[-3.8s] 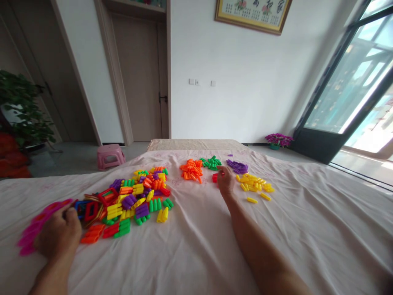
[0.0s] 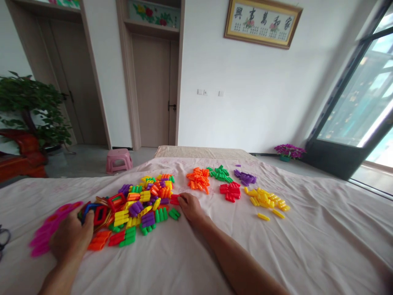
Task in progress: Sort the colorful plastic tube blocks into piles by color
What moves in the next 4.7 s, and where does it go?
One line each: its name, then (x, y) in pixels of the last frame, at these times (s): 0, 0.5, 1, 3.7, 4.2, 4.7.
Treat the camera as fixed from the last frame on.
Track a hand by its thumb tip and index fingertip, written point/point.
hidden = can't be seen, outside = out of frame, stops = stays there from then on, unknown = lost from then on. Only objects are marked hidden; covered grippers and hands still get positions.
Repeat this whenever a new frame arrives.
red single-tube block: (174, 199) (215, 181) (241, 218) stops
right hand: (179, 198)/(179, 205) (215, 183)/(213, 183) (211, 183)/(208, 181) unknown

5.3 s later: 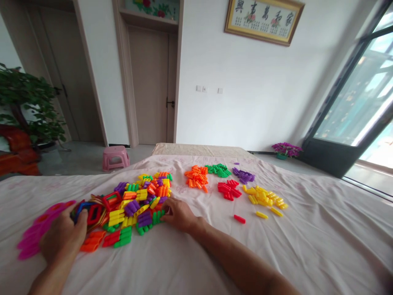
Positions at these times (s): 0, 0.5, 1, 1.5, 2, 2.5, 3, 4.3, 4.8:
green four-tube block: (158, 216) (211, 175) hidden hidden hidden hidden hidden hidden hidden
small orange tube block: hidden hidden hidden hidden (170, 192) (199, 174) hidden hidden hidden
right hand: (163, 220)/(162, 212) (210, 176)/(212, 175) (207, 181)/(204, 176) (170, 201)/(164, 186) (174, 198)/(169, 192) (197, 179)/(197, 174) (180, 196)/(175, 192) (200, 178)/(198, 175) unknown

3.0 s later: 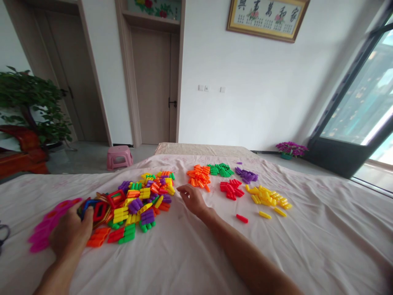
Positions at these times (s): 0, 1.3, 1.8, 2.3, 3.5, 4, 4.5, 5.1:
yellow tube block: hidden hidden hidden hidden (179, 193) (250, 193) hidden hidden
right hand: (183, 195)/(177, 191) (202, 177)/(200, 174) unknown

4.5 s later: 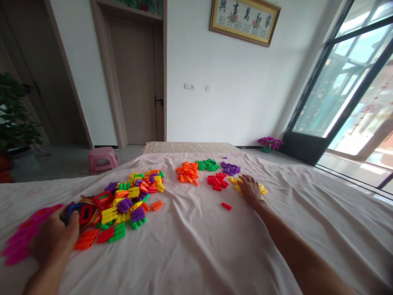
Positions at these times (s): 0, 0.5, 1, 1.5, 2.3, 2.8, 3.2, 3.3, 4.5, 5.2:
orange double-tube block: (157, 206) (157, 206) (167, 197) hidden hidden hidden hidden hidden hidden hidden
yellow single-tube block: hidden hidden hidden hidden (161, 184) (203, 174) (244, 176) hidden hidden hidden
right hand: (240, 182)/(238, 177) (161, 203)/(156, 199) (165, 202)/(163, 193) (175, 190)/(168, 184) (165, 186)/(162, 183) (205, 177)/(204, 174) (244, 176)/(246, 173) (246, 178)/(248, 174) (228, 176)/(225, 171) (166, 209)/(158, 206)

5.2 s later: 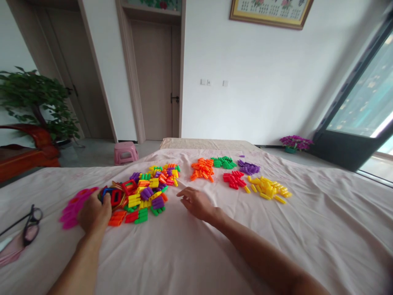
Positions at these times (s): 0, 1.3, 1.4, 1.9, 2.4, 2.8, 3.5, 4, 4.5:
purple multi-tube block: (158, 202) (201, 181) (211, 176) hidden hidden hidden hidden hidden hidden
right hand: (183, 201)/(176, 198) (206, 179)/(202, 184) (215, 175)/(212, 179) unknown

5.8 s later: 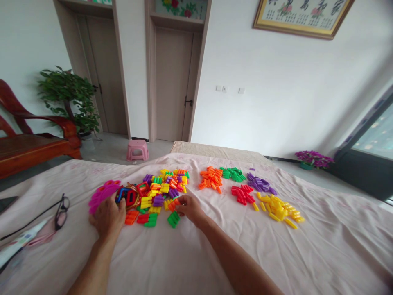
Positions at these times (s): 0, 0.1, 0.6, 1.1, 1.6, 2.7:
orange multi-tube block: (174, 205) (179, 201) (198, 187) hidden hidden hidden
green multi-tube block: (174, 219) (174, 219) (174, 219) (174, 219) (173, 213) (229, 173)
right hand: (175, 208)/(175, 206) (178, 204)/(180, 203) (198, 187)/(199, 188) unknown

